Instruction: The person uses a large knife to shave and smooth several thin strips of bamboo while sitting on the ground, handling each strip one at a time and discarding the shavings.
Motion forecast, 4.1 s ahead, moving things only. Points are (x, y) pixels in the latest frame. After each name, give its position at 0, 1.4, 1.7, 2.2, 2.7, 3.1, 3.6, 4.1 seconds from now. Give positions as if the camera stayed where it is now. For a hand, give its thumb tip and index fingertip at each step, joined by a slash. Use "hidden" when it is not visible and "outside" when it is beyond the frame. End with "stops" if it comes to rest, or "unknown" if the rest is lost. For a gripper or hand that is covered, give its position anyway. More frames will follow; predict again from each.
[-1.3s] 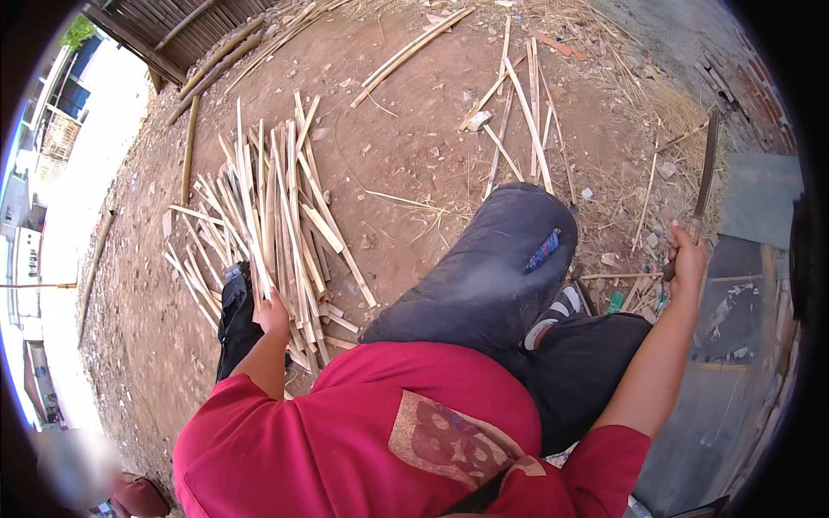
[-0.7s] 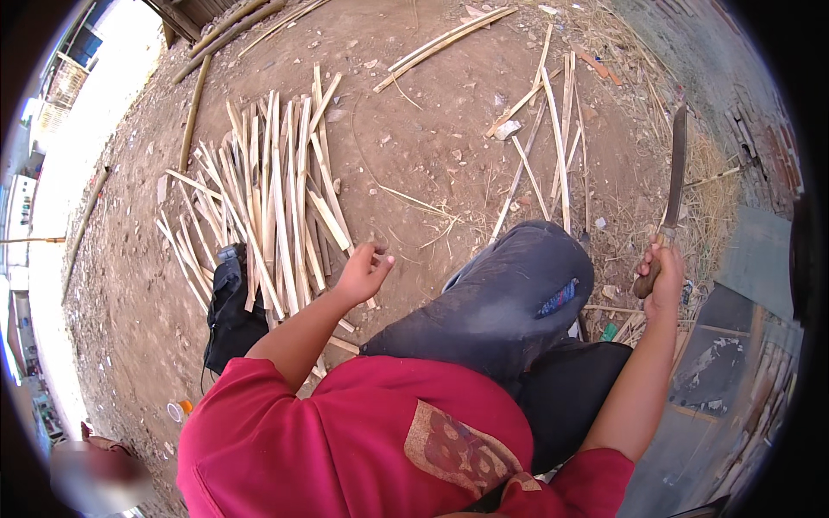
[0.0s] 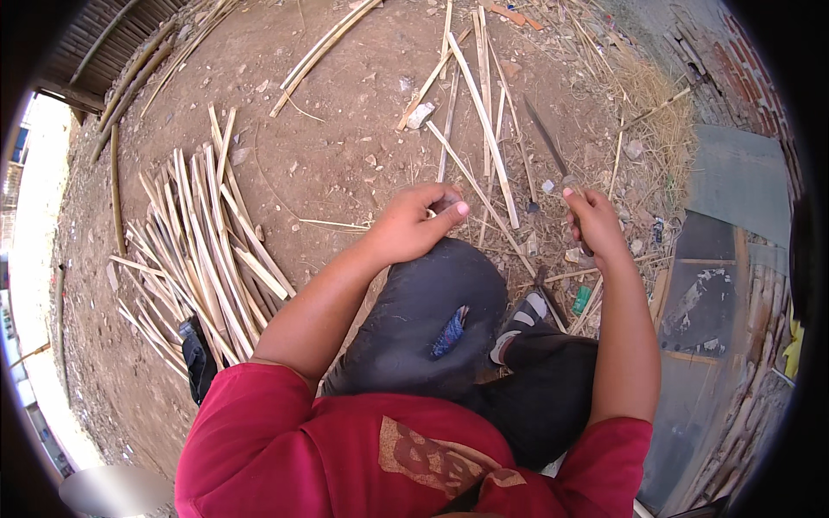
large knife with wooden handle: (561, 168) (604, 297) (604, 297) (609, 272) (626, 256) (632, 264) (643, 245) (600, 198)
long thin bamboo strip: (488, 127) (463, 127) (460, 123) (417, 100) (427, 144) (468, 99) (527, 123) (536, 108)
left hand: (465, 209)/(456, 211) (485, 219)/(465, 219) (479, 216)/(465, 211) (377, 174)/(379, 183) (383, 125)/(377, 126) (571, 9)/(535, 5) (713, 21)/(690, 57) outside/(659, 35)
right hand: (566, 190)/(569, 206) (613, 338)/(613, 333) (613, 339)/(613, 334) (619, 311)/(618, 303) (630, 299)/(630, 300) (632, 303)/(629, 300) (634, 292)/(631, 281) (578, 218)/(576, 220)

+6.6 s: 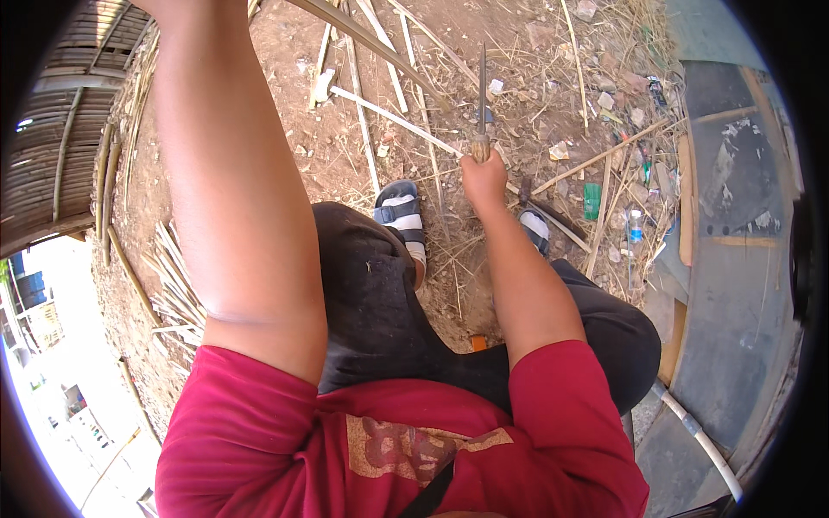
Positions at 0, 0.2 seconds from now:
large knife with wooden handle: (482, 114) (487, 83)
right hand: (466, 157)/(476, 155) (456, 131)/(471, 124)

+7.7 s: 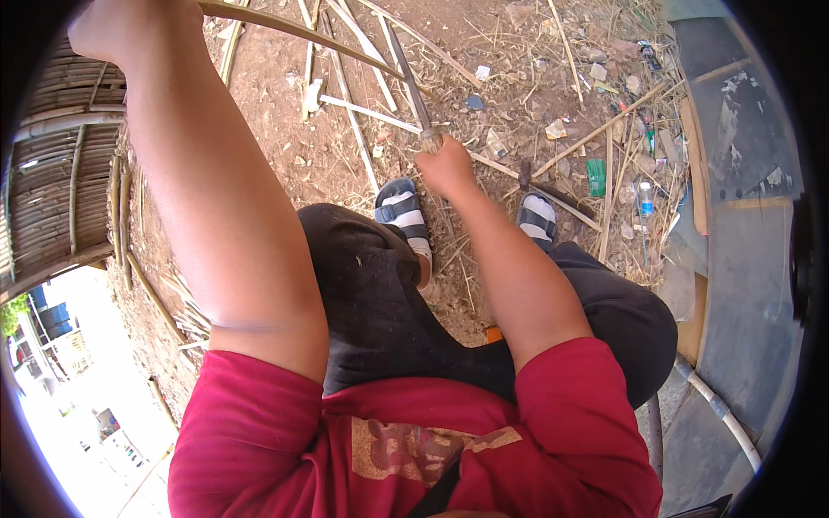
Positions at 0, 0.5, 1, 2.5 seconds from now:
large knife with wooden handle: (414, 97) (427, 106) (397, 87) (399, 59)
right hand: (421, 154)/(432, 143) (430, 155)/(446, 146) (401, 153)/(413, 139) (400, 125)/(411, 112)

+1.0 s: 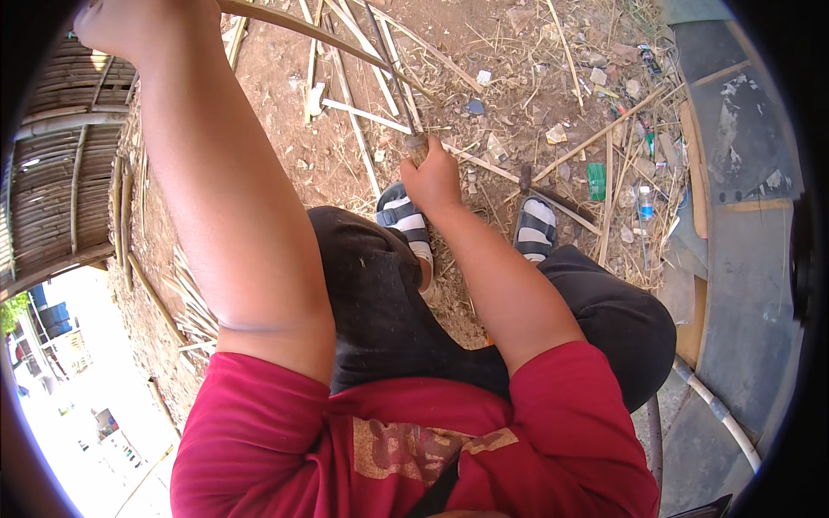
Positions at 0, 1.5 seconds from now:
large knife with wooden handle: (400, 91) (402, 63)
long thin bamboo strip: (313, 32) (294, 23)
right hand: (404, 156)/(416, 142) (403, 128)/(414, 116)

